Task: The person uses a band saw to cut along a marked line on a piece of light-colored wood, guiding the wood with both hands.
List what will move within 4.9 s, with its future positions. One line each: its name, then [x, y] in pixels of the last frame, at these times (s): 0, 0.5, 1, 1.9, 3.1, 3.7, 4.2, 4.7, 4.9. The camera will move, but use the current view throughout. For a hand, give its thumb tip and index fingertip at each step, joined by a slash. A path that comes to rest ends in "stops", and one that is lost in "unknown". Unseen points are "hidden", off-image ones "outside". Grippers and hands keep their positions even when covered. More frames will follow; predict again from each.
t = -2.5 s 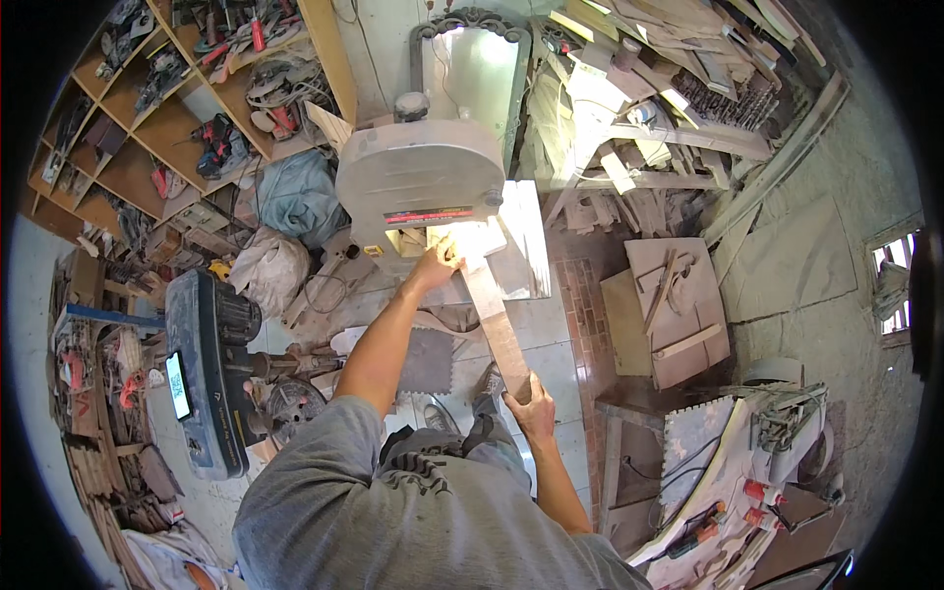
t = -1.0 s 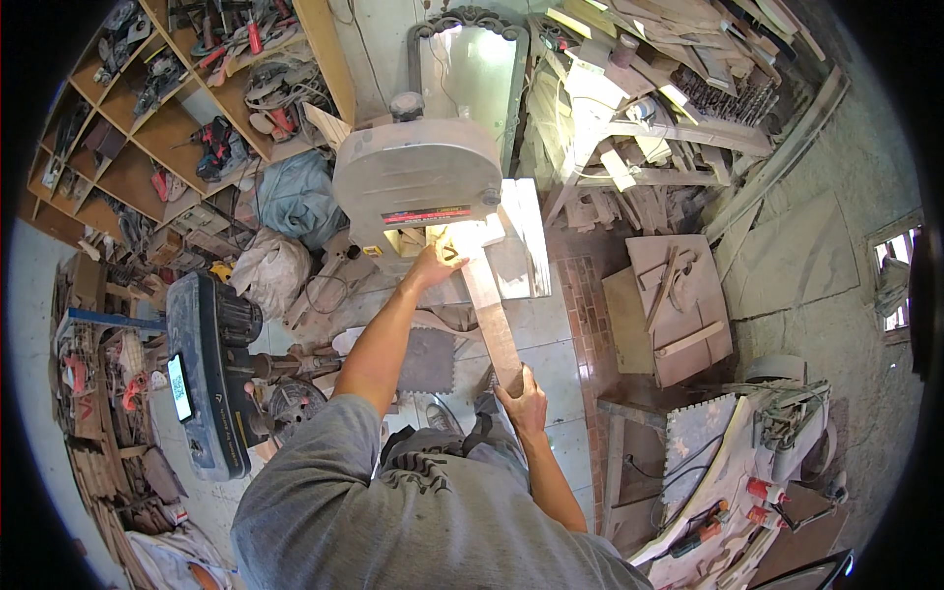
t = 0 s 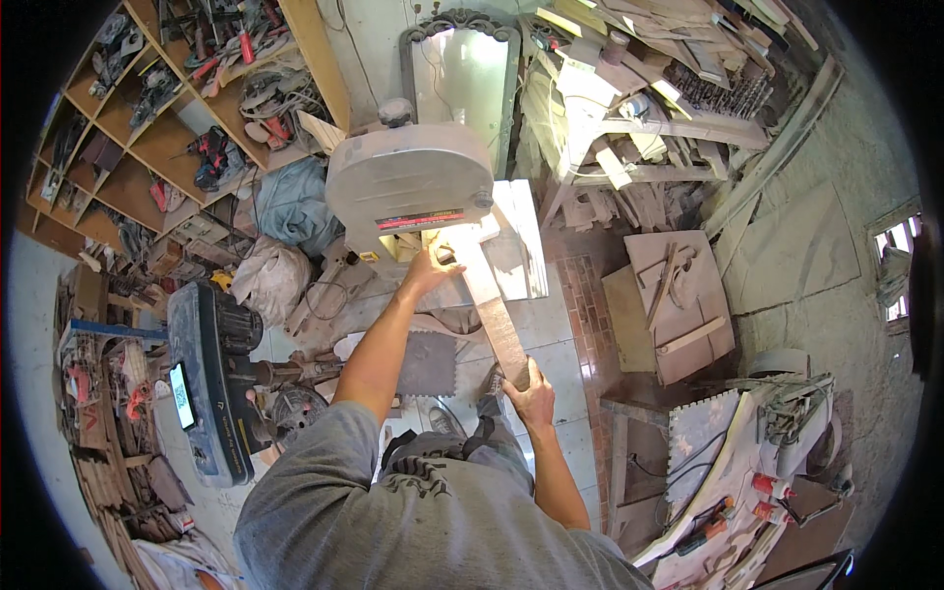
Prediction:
long curved light wood piece: [487, 298] [488, 297] [486, 296] [485, 296] [487, 382] [502, 381] [510, 386] [519, 380] [505, 370]
small wood offcut: hidden hidden hidden hidden [497, 234] [497, 234] [497, 234] [500, 224] [531, 223]
left hand: [464, 270]/[447, 237] [466, 265]/[451, 244] [463, 261]/[448, 243] [462, 258]/[449, 239] [436, 358]/[439, 344] [437, 362]/[444, 352] [432, 372]/[447, 370] [439, 387]/[451, 384] [442, 370]/[454, 365]
right hand: [503, 382]/[531, 357] [502, 379]/[531, 353] [501, 376]/[530, 353] [497, 373]/[526, 348] [533, 453]/[552, 425] [556, 433]/[561, 399] [544, 271]/[542, 267] [490, 214]/[486, 209] [515, 224]/[508, 218]

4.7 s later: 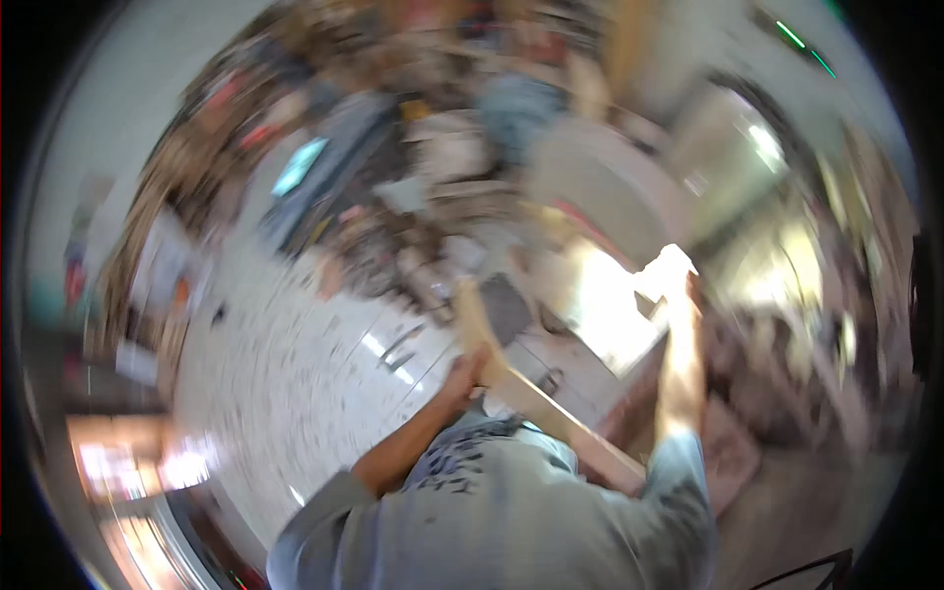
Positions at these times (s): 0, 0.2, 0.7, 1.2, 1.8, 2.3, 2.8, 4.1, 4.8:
long curved light wood piece: [534, 404] [535, 388] [525, 403] [509, 399] [564, 391] [637, 404] [655, 389] stops
small wood offcut: [651, 292] [670, 318] [649, 390] [580, 386] hidden hidden hidden hidden hidden
left hand: [484, 346]/[493, 353] [499, 338]/[510, 343] [469, 349]/[478, 351] [464, 335]/[477, 343] [532, 337]/[542, 345] [598, 367]/[588, 352] [614, 367]/[623, 344] [618, 357]/[624, 339] [619, 355]/[622, 338]
right hand: [653, 277]/[654, 270] [660, 304]/[661, 295] [669, 391]/[671, 391] [599, 382]/[605, 383] [576, 433]/[595, 395] [650, 437]/[660, 407] [666, 426]/[678, 394] stops

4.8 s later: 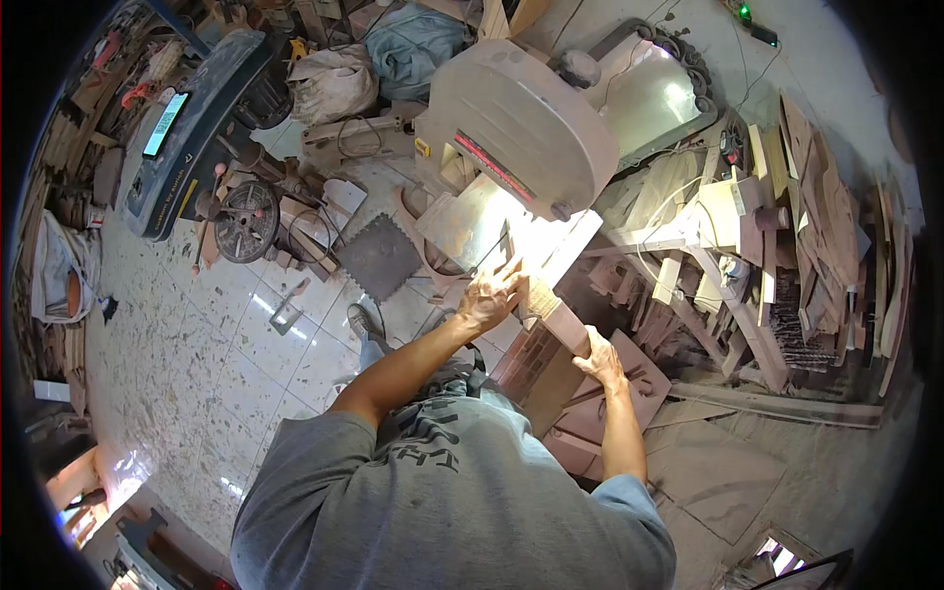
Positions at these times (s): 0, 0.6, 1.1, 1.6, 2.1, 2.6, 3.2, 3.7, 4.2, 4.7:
left hand: [520, 295]/[523, 277] [520, 294]/[523, 274] [522, 292]/[524, 274] [522, 287]/[523, 270] [520, 289]/[524, 271] [519, 289]/[523, 272] [522, 285]/[524, 264] stops

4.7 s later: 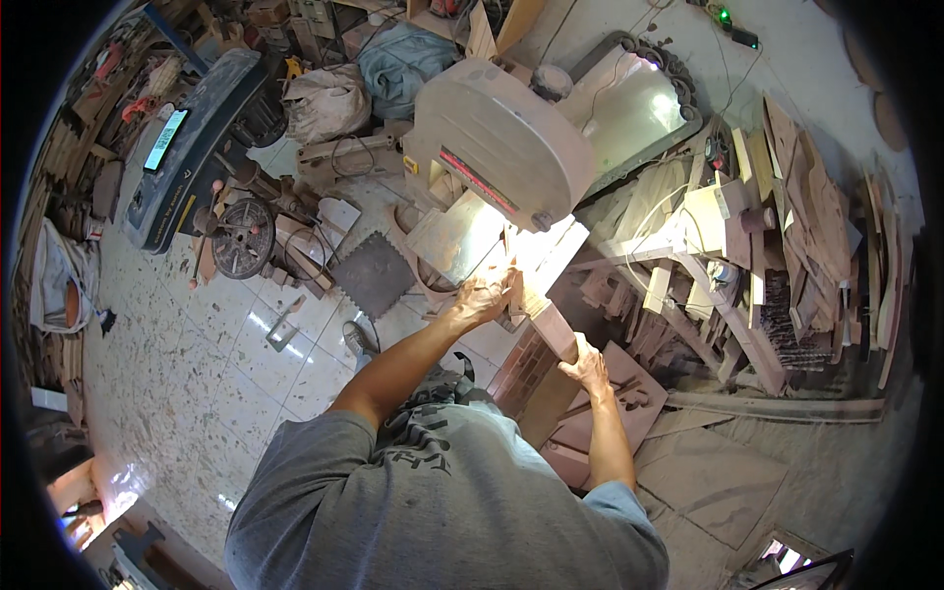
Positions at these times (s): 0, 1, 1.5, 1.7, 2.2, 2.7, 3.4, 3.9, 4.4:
long curved light wood piece: [552, 329] [565, 296] [582, 323] [589, 355] [450, 301] [437, 269] stops
left hand: [512, 292]/[513, 270] [426, 314]/[431, 307] [462, 347]/[466, 333] [457, 379]/[475, 339] [356, 288]/[375, 261] [345, 284]/[361, 256] [358, 303]/[367, 268] [359, 300]/[370, 265] [361, 298]/[375, 264]
right hand: [561, 362]/[573, 334] [561, 337]/[584, 320] [536, 355]/[569, 357] [520, 354]/[567, 364] [428, 313]/[432, 308] [516, 316]/[543, 295] [537, 290]/[537, 283] [540, 289]/[539, 286] [543, 286]/[541, 286]

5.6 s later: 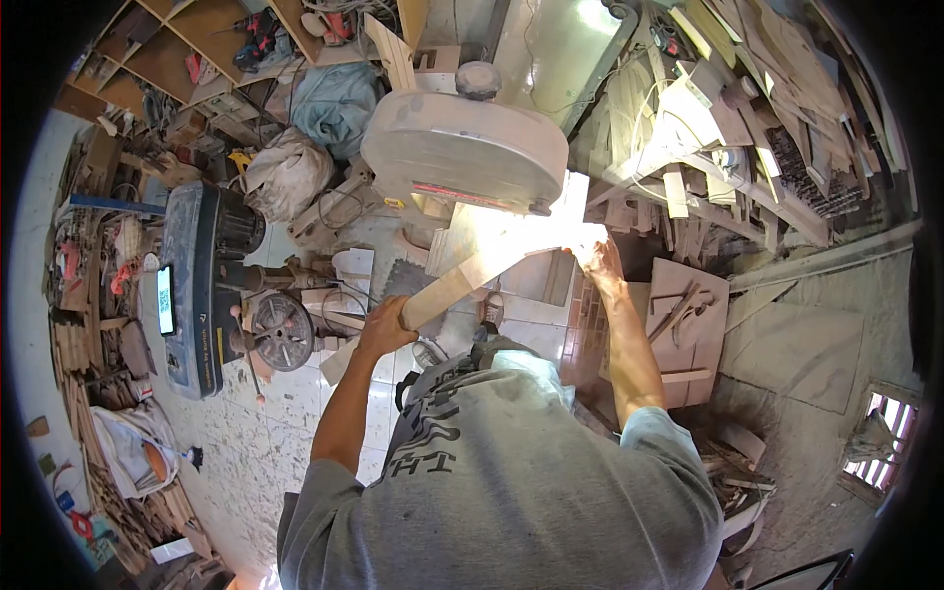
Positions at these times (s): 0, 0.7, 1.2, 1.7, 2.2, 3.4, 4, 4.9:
left hand: [415, 335]/[410, 299] [419, 339]/[413, 303] [421, 341]/[415, 304] [423, 341]/[416, 304] [428, 342]/[418, 306] [436, 342]/[426, 311] [443, 345]/[429, 314] [449, 345]/[433, 315]
right hand: [571, 243]/[568, 244] [572, 245]/[568, 244] [573, 242]/[569, 240] [574, 235]/[571, 238] [573, 231]/[569, 229] [574, 224]/[571, 227] [574, 220]/[573, 223] [573, 210]/[574, 218]

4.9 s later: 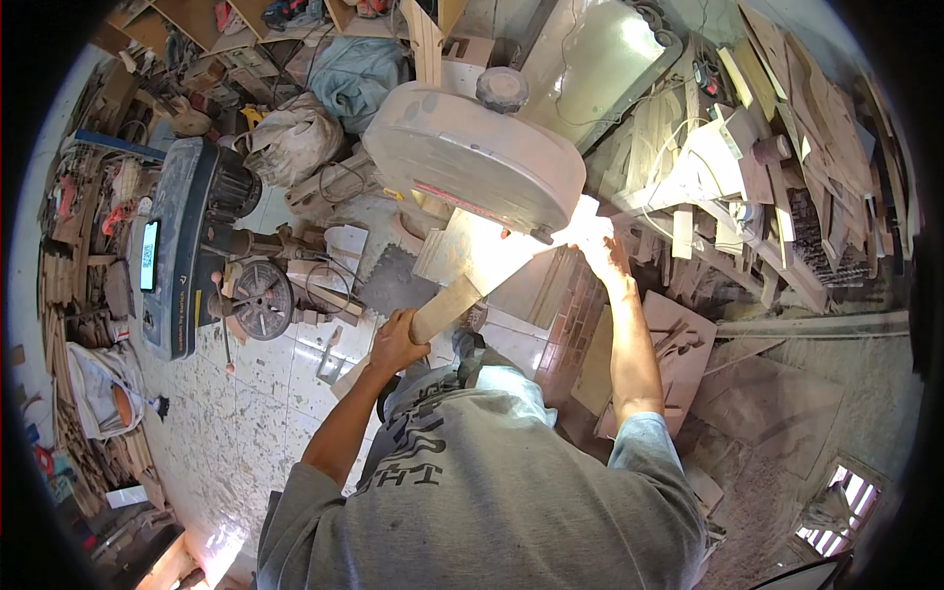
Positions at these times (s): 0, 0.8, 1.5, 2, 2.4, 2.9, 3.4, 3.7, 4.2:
long curved light wood piece: [472, 286] [473, 285] [473, 285] [472, 284] [471, 287] [464, 300] [456, 340] [446, 368] [427, 404]
left hand: [426, 346]/[415, 312] [429, 346]/[418, 312] [430, 346]/[419, 313] [430, 346]/[419, 312] [428, 349]/[418, 313] [421, 359]/[411, 324] [381, 381]/[380, 349] [361, 383]/[371, 352] [352, 400]/[370, 376]
right hand: [577, 233]/[576, 241] [575, 234]/[573, 236] [577, 235]/[576, 235] [577, 228]/[576, 235] [575, 231]/[575, 240] [568, 252]/[565, 242] [524, 315]/[536, 286] [482, 349]/[480, 333] [496, 376]/[500, 378]

